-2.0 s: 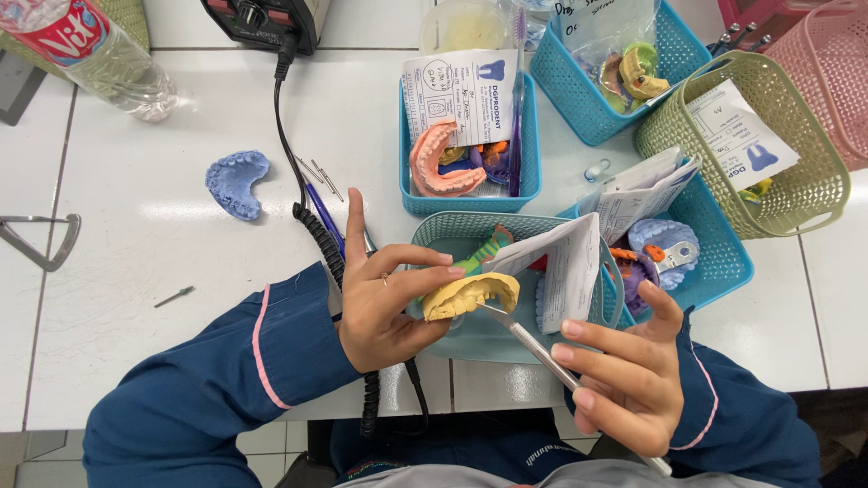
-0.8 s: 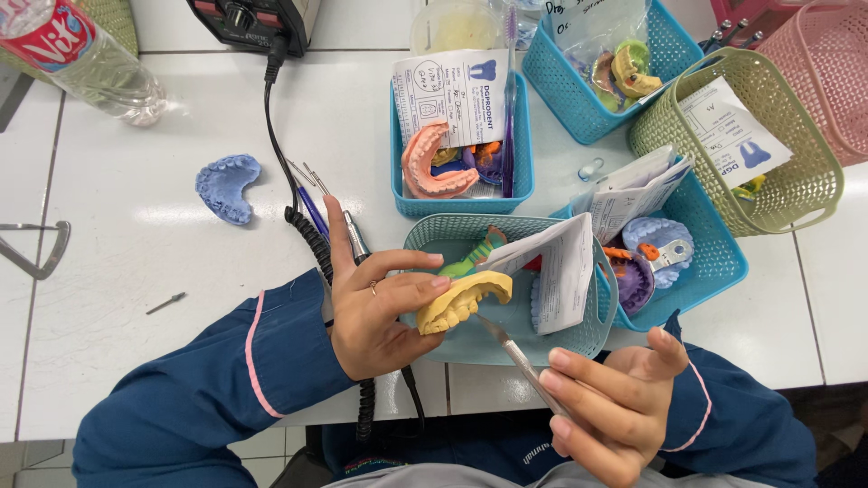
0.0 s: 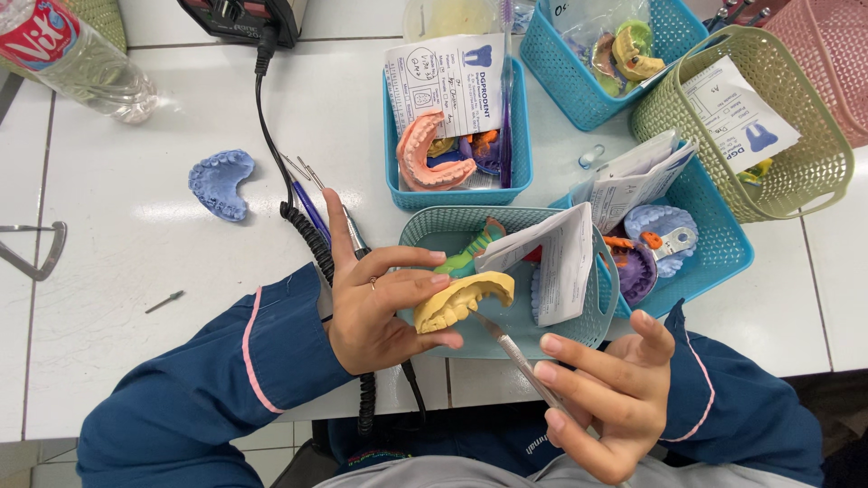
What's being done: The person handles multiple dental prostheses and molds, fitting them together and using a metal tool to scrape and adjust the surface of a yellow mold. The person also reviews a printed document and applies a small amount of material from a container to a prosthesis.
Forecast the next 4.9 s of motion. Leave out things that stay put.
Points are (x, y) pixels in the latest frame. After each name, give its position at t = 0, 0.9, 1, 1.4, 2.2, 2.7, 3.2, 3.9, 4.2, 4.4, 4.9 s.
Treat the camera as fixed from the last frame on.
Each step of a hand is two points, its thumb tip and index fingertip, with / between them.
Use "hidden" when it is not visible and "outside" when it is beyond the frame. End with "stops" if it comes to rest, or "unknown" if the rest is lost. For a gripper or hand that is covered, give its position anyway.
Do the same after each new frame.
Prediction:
left hand: (466, 333)/(442, 282) (468, 318)/(452, 279) (468, 320)/(452, 281) (467, 321)/(452, 283) (464, 317)/(447, 285) (464, 314)/(449, 281) (462, 319)/(448, 281) (456, 320)/(438, 285) (453, 310)/(432, 283) (457, 307)/(440, 280) (467, 313)/(442, 284)
right hand: (549, 409)/(567, 423) (583, 433)/(589, 390) (582, 434)/(589, 389) (608, 453)/(604, 398) (598, 437)/(604, 386) (590, 416)/(598, 363) (582, 419)/(591, 365) (594, 429)/(598, 377) (588, 436)/(585, 375) (584, 435)/(586, 377) (577, 433)/(588, 383)

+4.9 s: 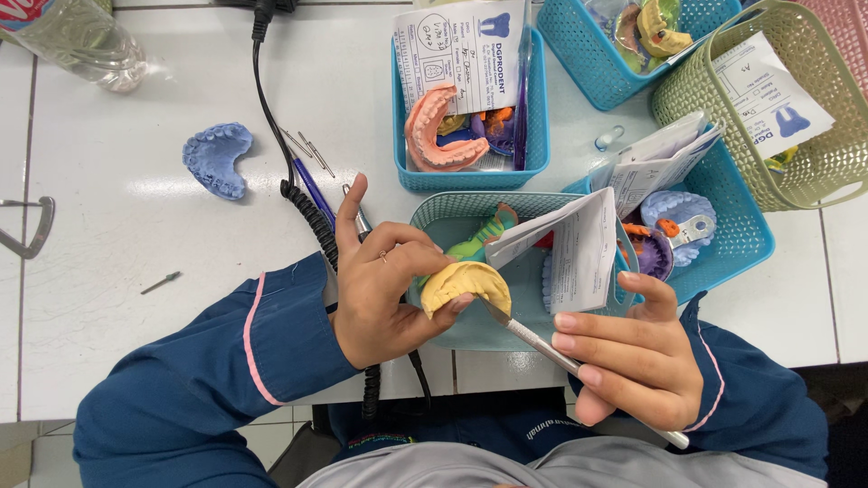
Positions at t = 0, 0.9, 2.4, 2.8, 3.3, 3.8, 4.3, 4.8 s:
right hand: (588, 423)/(600, 373) (592, 424)/(602, 371) (603, 388)/(646, 373) (600, 398)/(637, 386) (609, 397)/(652, 385) (603, 404)/(641, 388) (589, 411)/(624, 397) (589, 405)/(625, 396)

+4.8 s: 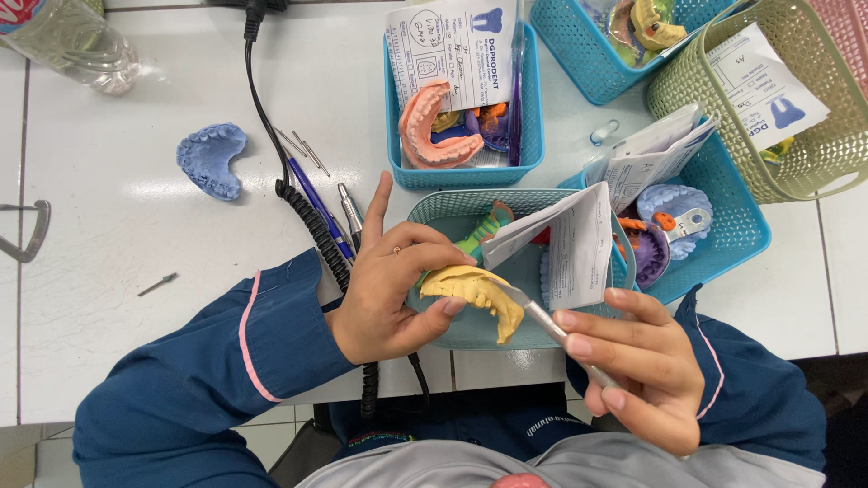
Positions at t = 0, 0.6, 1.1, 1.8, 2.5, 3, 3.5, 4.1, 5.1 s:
left hand: (464, 301)/(461, 260) (465, 299)/(468, 261) (464, 300)/(469, 260) (463, 299)/(468, 259) (467, 303)/(470, 263) (466, 302)/(470, 262) (465, 298)/(469, 260) (480, 309)/(468, 273) (479, 316)/(466, 278)
right hand: (587, 401)/(623, 391) (605, 405)/(634, 384) (597, 405)/(624, 386) (587, 404)/(621, 391) (602, 408)/(631, 389) (607, 409)/(636, 390) (606, 399)/(636, 385) (605, 429)/(642, 396) (602, 434)/(631, 391)

